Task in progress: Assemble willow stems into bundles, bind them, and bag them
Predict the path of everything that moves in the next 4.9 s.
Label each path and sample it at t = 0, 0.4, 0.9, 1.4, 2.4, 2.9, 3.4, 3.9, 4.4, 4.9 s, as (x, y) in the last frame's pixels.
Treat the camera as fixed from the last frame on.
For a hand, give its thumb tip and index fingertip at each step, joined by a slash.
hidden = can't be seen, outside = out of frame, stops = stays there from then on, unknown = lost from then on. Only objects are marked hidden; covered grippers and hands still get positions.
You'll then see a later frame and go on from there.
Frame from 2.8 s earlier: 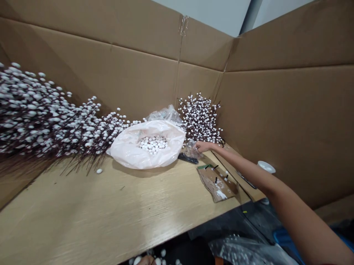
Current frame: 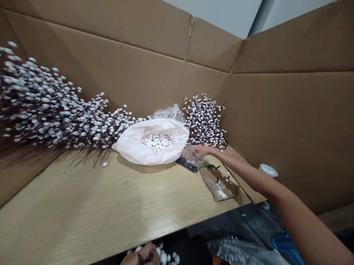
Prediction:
small clear plastic bag: (192, 156) (194, 154) (196, 151) (199, 148) stops
thin black rubber band: hidden hidden hidden (198, 144) outside outside hidden hidden hidden hidden

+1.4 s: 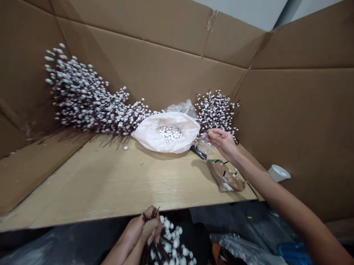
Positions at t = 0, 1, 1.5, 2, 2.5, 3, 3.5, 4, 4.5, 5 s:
thin black rubber band: (208, 137) (133, 247) (134, 258) outside outside outside outside outside hidden hidden
right hand: (207, 132)/(208, 133) (139, 233)/(137, 236) outside (137, 264)/outside (132, 260)/outside (137, 251)/outside outside outside (171, 234)/outside unknown

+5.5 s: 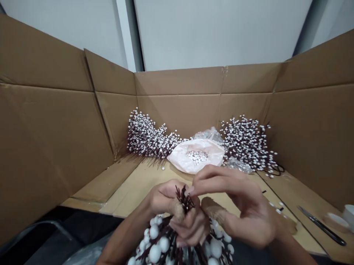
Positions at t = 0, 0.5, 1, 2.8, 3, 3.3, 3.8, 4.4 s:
bundle of white-budded willow stems: (180, 247) (176, 225) (170, 230) (166, 233) (166, 235) (167, 238) stops
thin black rubber band: hidden hidden hidden (215, 211) (214, 207) (205, 202) (204, 205) (207, 209)
left hand: (180, 213)/(177, 213) (181, 216)/(169, 226) (189, 216)/(175, 230) (198, 227)/(211, 235) (198, 221)/(210, 230) (196, 212)/(207, 222) (194, 209)/(202, 222) (190, 213)/(204, 219)
right hand: (206, 206)/(188, 197) (201, 200)/(187, 202) (211, 212)/(194, 226) (221, 199)/(220, 210) (226, 201)/(222, 203) (224, 217)/(211, 207) (225, 224)/(214, 216) (235, 225)/(217, 222)

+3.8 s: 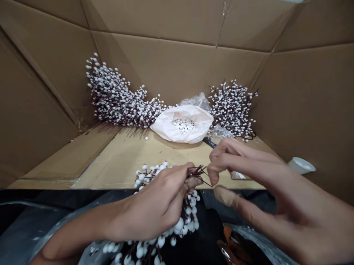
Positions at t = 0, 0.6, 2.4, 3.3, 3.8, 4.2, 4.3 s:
thin black rubber band: (205, 179) (206, 181) (196, 169) (210, 191) (203, 179) (198, 171) (195, 164)
left hand: (187, 180)/(197, 191) (183, 184)/(198, 188) (182, 175)/(196, 182) (187, 204)/(207, 188) (194, 191)/(206, 191) (189, 171)/(198, 177) (188, 166)/(197, 171)
right hand: (229, 196)/(220, 193) (238, 194)/(221, 195) (204, 196)/(204, 178) (216, 234)/(205, 209) (181, 231)/(195, 212) (200, 209)/(211, 191) (200, 196)/(207, 183)

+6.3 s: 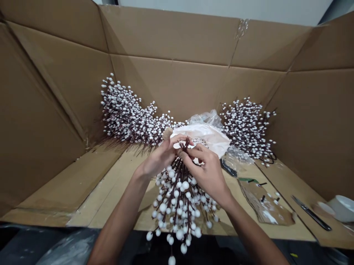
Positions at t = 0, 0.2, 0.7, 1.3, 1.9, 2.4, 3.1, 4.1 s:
bundle of white-budded willow stems: (181, 195) (175, 200) (191, 206) (208, 222) (207, 240) outside outside outside
thin black rubber band: hidden hidden (125, 134) (155, 147) (194, 163) (186, 172) (209, 244) (225, 260)
left hand: (172, 132)/(191, 141) (175, 134)/(183, 133) (133, 129)/(130, 127) (167, 155)/(171, 151) (223, 201)/(225, 175) (209, 216)/(216, 164) outside/(218, 197) outside/(210, 204)
right hand: (182, 152)/(180, 162) (181, 154)/(191, 172) (207, 156)/(224, 180) (210, 163)/(231, 189) (198, 177)/(217, 201) (188, 201)/(205, 222) outside (243, 200)/(231, 222)

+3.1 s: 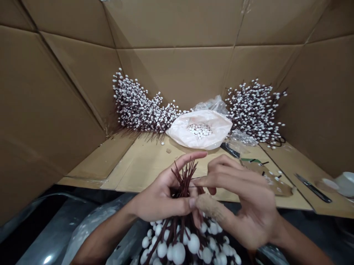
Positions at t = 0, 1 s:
bundle of white-budded willow stems: (183, 232) (182, 241)
thin black rubber band: (196, 179) (206, 187)
left hand: (203, 204)/(207, 156) (199, 209)/(202, 162)
right hand: (196, 198)/(195, 192) (223, 152)/(213, 166)

